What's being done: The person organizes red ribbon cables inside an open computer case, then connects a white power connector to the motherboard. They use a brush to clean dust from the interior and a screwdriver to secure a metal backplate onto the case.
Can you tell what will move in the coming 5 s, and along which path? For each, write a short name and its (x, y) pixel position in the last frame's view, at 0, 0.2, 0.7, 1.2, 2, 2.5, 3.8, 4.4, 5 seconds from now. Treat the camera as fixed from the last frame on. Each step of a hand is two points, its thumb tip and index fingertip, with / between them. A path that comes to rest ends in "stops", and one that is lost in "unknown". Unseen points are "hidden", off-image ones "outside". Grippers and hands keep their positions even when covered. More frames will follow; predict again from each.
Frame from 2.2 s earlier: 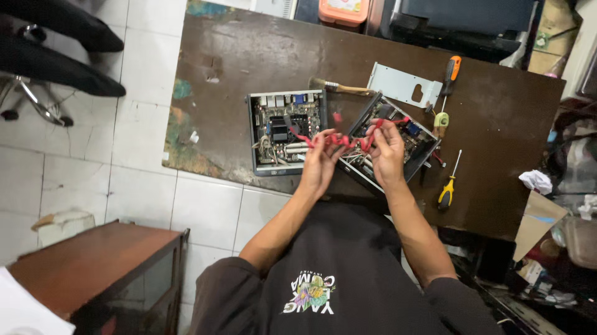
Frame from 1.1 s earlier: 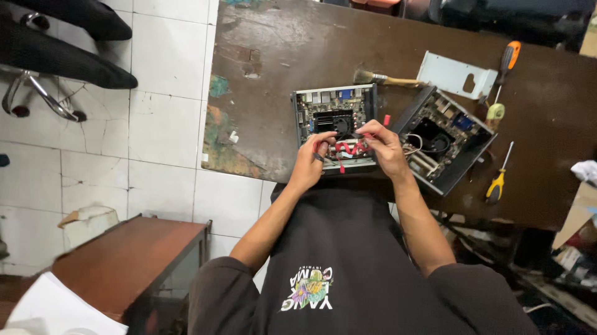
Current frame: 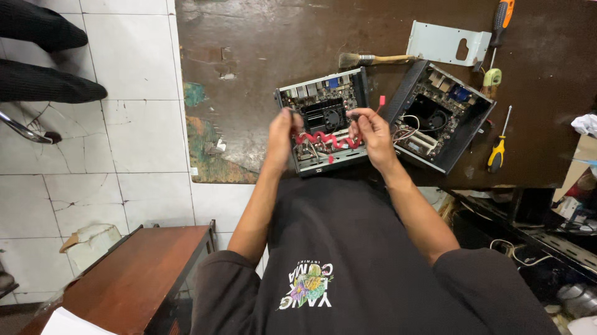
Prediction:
coiled red ribbon cable: (326, 140) (320, 133) (328, 162) (345, 153) (353, 150) (354, 150) (333, 114) (328, 149) (323, 160)
left hand: (283, 109)/(300, 122) (256, 105)/(273, 123) (303, 137)/(301, 153) (329, 158)/(332, 152) (339, 175)/(330, 183) (329, 157)/(323, 165) (292, 122)/(279, 115) (305, 134)/(316, 130) (307, 170)/(310, 153)
right hand: (361, 117)/(349, 113) (380, 105)/(367, 99) (342, 121)/(338, 113) (353, 126)/(344, 117) (375, 126)/(366, 114) (375, 135)/(369, 147) (358, 115)/(367, 99) (335, 133)/(330, 129) (312, 137)/(309, 133)

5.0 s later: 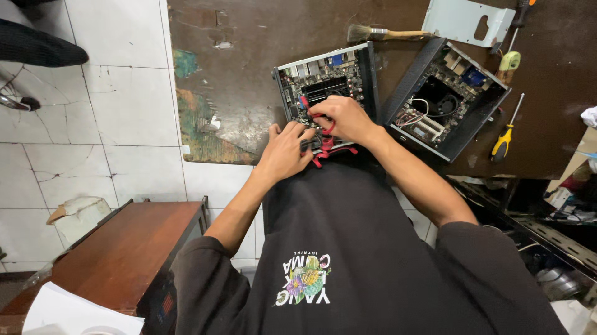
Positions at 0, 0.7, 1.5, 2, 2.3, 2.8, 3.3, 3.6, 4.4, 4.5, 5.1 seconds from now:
coiled red ribbon cable: (326, 145) (320, 147) (322, 150) (324, 149) (322, 151) (321, 154) (320, 154) (320, 151) (339, 121) stops
left hand: (308, 154)/(312, 137) (306, 159)/(312, 148) (310, 160)/(310, 151) (308, 161)/(309, 154) (308, 163)/(309, 156) (310, 164)/(309, 157) (310, 165)/(309, 160) (314, 162)/(305, 161) (353, 85)/(320, 108) (343, 86)/(312, 114) (287, 130)/(291, 123)
right hand: (315, 120)/(312, 116) (310, 125)/(306, 121) (310, 128)/(307, 125) (315, 124)/(314, 122) (313, 129)/(314, 129) (311, 133)/(312, 132) (309, 133)/(308, 132) (309, 134)/(306, 129) (346, 125)/(354, 96) (346, 126)/(352, 97) (360, 111)/(362, 105)

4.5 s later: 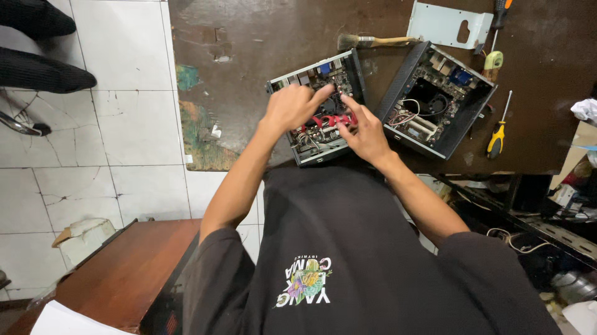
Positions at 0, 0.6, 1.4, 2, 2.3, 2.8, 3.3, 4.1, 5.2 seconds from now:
coiled red ribbon cable: (332, 120) (335, 124) (329, 113) (327, 134) (327, 137) (329, 145) (329, 135) (324, 139) (322, 137)
left hand: (331, 85)/(305, 114) (283, 133)/(286, 127) (302, 113)/(303, 101) (293, 134)/(295, 126) (297, 125)/(294, 129) (297, 123)/(287, 104) (323, 152)/(319, 145) (318, 151)/(315, 145) (314, 154)/(309, 153)
right hand: (338, 126)/(342, 97) (350, 111)/(352, 105) (338, 86)/(344, 71) (333, 114)/(342, 113) (338, 122)/(343, 115) (348, 138)/(355, 133) (339, 130)/(343, 128) (338, 143)/(338, 139) (333, 144)/(335, 140)

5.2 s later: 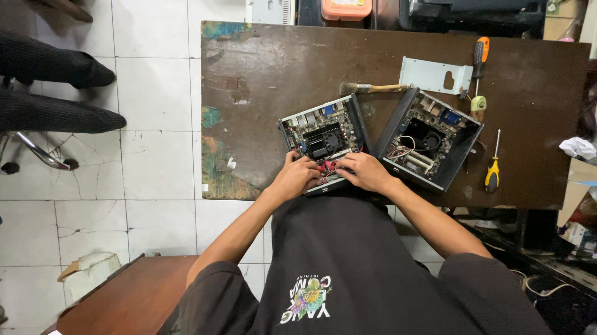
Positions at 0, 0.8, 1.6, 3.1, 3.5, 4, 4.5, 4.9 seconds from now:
open black mini computer case: (429, 140) (429, 140) (429, 140) (436, 138) (429, 143) (418, 136) (423, 137) (423, 138)
power cable with white connector: hidden hidden hidden (506, 139) (506, 139) (506, 139) (485, 138) (489, 135)
left hand: (320, 182)/(316, 181) (318, 182)/(320, 171) (314, 155)/(316, 151) (415, 144)/(418, 119) (419, 164)/(414, 139) (424, 180)/(411, 157) (427, 181)/(421, 162) (450, 184)/(455, 174)
right hand: (337, 173)/(339, 169) (337, 172)/(337, 169) (345, 165)/(345, 163) (457, 160)/(481, 144) (456, 157)/(476, 138) (454, 148)/(469, 124) (476, 150)/(477, 142) (474, 143)/(474, 138)

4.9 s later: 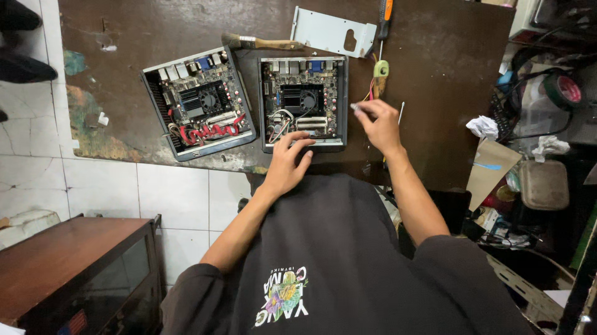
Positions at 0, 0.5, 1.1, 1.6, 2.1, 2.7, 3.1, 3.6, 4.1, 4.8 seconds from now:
power cable with white connector: (360, 102) (387, 91) (396, 111) (369, 124) (358, 122) (340, 130) (327, 117) (295, 85) (298, 100) (318, 127)
short red cable: (371, 93) (370, 80) (376, 86) (358, 85) stops
left hand: (312, 155)/(316, 143) (328, 155)/(335, 142) (369, 120)/(375, 120) (373, 115)/(346, 85) (316, 96)/(327, 83) (298, 148)/(301, 134) (266, 122)/(271, 105) (255, 119)/(249, 101) (254, 119)/(250, 105) (253, 114)/(261, 102)
right hand: (355, 113)/(355, 106) (406, 90)/(407, 83) (421, 110)/(418, 101) (384, 134)/(373, 130) (381, 108)/(368, 112) (363, 93)/(350, 102) (349, 88)/(332, 94) (295, 89)/(293, 78) (296, 112)/(296, 101) (335, 127)/(334, 114)

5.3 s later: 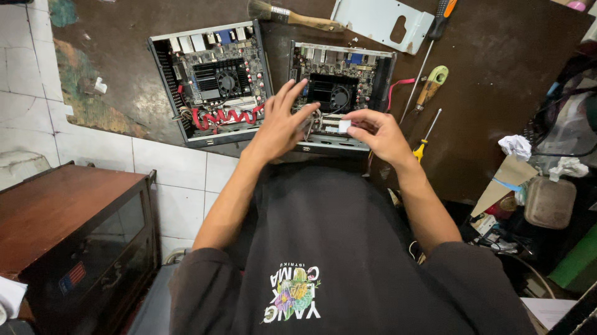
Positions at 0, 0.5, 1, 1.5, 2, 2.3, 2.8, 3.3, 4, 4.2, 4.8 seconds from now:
power cable with white connector: (356, 131) (317, 142) (331, 150) (315, 130) (338, 128) (352, 127) hidden hidden (352, 130) (352, 130) (353, 135)
left hand: (297, 131)/(316, 107) (306, 104)/(311, 98) (307, 104)/(310, 95) stops
right hand: (345, 130)/(344, 117) (311, 145)/(305, 134) (333, 144)/(329, 133) (309, 135)/(305, 125) (295, 129)/(295, 133) (297, 132)/(290, 134) (295, 133)/(293, 137) (299, 133)/(292, 135) (302, 134)/(295, 133) (303, 135)/(296, 134) (300, 136)/(294, 138)

